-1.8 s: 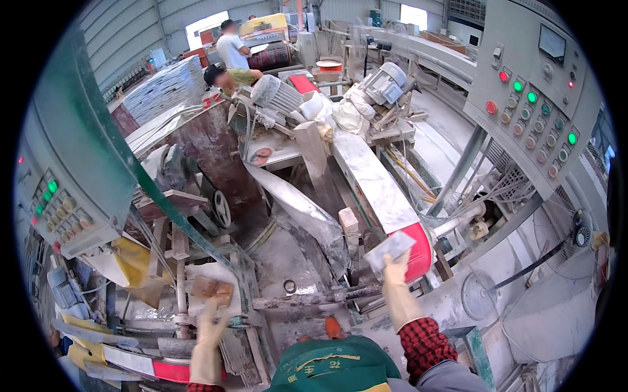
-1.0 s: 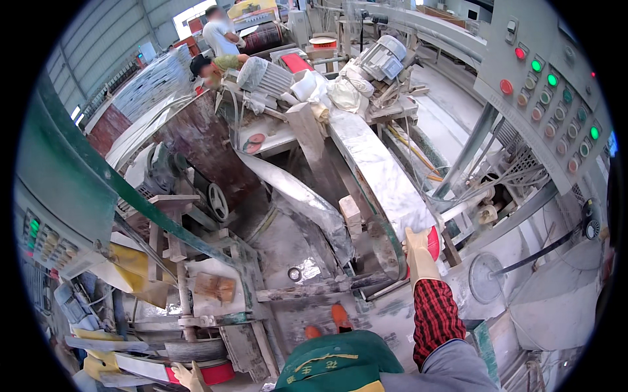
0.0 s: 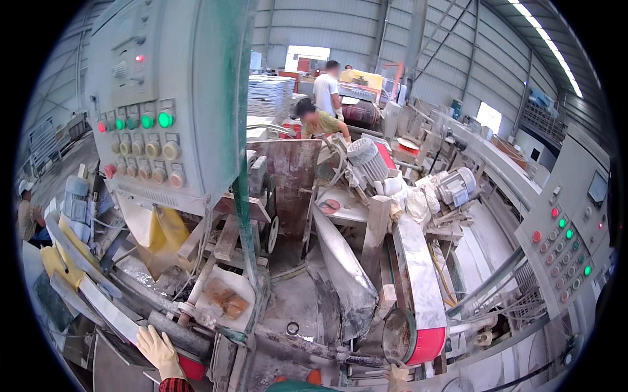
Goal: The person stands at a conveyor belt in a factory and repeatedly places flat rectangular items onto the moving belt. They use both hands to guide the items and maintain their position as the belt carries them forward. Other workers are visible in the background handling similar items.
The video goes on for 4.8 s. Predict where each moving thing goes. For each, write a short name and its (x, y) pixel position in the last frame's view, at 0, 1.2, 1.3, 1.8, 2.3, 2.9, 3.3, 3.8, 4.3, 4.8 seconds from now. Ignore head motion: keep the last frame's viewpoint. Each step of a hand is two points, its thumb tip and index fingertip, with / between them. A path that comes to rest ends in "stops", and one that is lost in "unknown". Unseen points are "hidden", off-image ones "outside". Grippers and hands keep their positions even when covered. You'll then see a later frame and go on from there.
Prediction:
white marble tile: hidden (130, 330) (130, 330) (137, 336) (180, 334) (356, 317) (430, 327) (429, 322) (433, 323) (429, 316)
left hand: (162, 336)/(148, 328) (159, 336)/(142, 326) (149, 328)/(131, 318) (151, 334)/(132, 330) (194, 340)/(173, 326) (297, 333)/(300, 312) (168, 336)/(151, 325) (168, 343)/(152, 331) (174, 346)/(156, 330) (152, 331)/(138, 318)
right hand: (391, 364)/(396, 359) (377, 369)/(381, 364) (381, 368)/(385, 362) (377, 369)/(383, 364) (333, 355)/(334, 349) (350, 323)/(365, 309) (420, 334)/(441, 331) (419, 330)/(436, 328) (424, 329)/(437, 329) (405, 375)/(408, 374)

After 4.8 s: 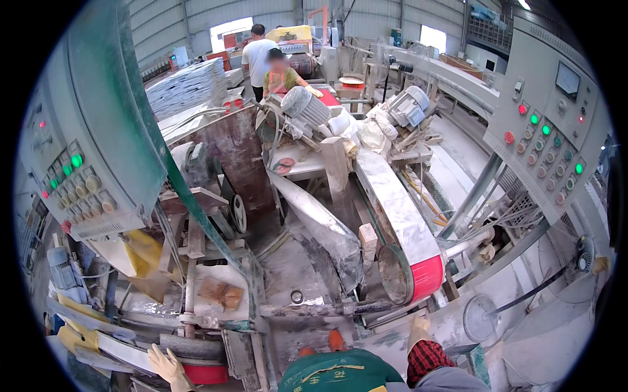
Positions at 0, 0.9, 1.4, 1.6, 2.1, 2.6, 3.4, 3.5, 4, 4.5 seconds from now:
white marble tile: hidden (144, 365) (144, 365) (144, 365) (144, 365) (144, 365) (144, 365) (148, 360) (173, 365) (280, 295)
left hand: (170, 351)/(154, 345) (185, 353)/(169, 349) (188, 354)/(172, 349) (190, 354)/(172, 350) (195, 355)/(176, 350) (201, 356)/(179, 351) (172, 346)/(150, 346) (170, 353)/(151, 353) (194, 362)/(171, 359) (289, 306)/(278, 284)
right hand: (419, 312)/(422, 310) (380, 309)/(387, 301) (383, 317)/(388, 308) (377, 317)/(382, 307) (375, 320)/(379, 310) (374, 323)/(377, 314) (369, 321)/(371, 313) (369, 322)/(370, 314) (368, 328)/(369, 321) (304, 300)/(300, 294)

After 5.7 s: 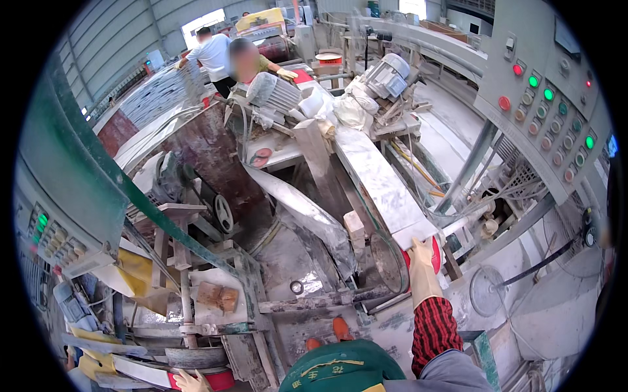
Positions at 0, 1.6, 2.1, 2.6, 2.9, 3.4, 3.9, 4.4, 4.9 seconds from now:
white marble tile: (415, 234) (404, 226) stops
white marble tile: (159, 377) (159, 377) (162, 381) (178, 355) (256, 290) (415, 248) (420, 243) (420, 237) (411, 237)
left hand: (196, 369)/(175, 368) (180, 367)/(165, 364) (179, 371)/(162, 370) (202, 347)/(187, 338) (277, 312)/(264, 293) (184, 363)/(166, 362) (191, 367)/(175, 365) (196, 367)/(176, 364) (196, 366)/(176, 363)
right hand: (413, 238)/(422, 231) (432, 256)/(432, 250) (425, 267)/(416, 259) (327, 292)/(324, 284) (279, 296)/(276, 281) (411, 254)/(431, 237) (417, 250)/(433, 238) (416, 245)/(435, 239) (414, 248)/(413, 249)

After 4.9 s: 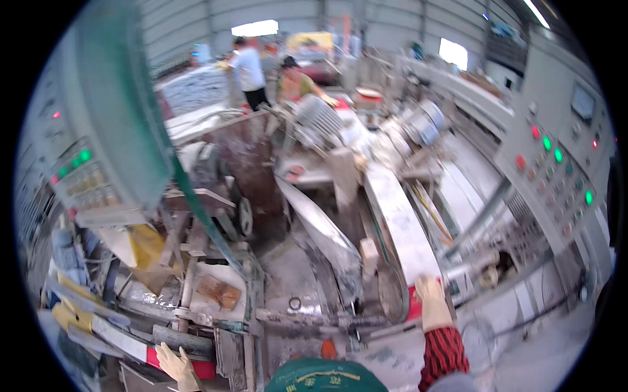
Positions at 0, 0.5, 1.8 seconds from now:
white marble tile: (137, 350) (137, 350) (166, 334)
left hand: (182, 347)/(163, 339) (153, 333)/(133, 329) (184, 327)/(171, 323)
right hand: (423, 283)/(421, 285) (403, 316)/(402, 313) (363, 325)/(361, 325)

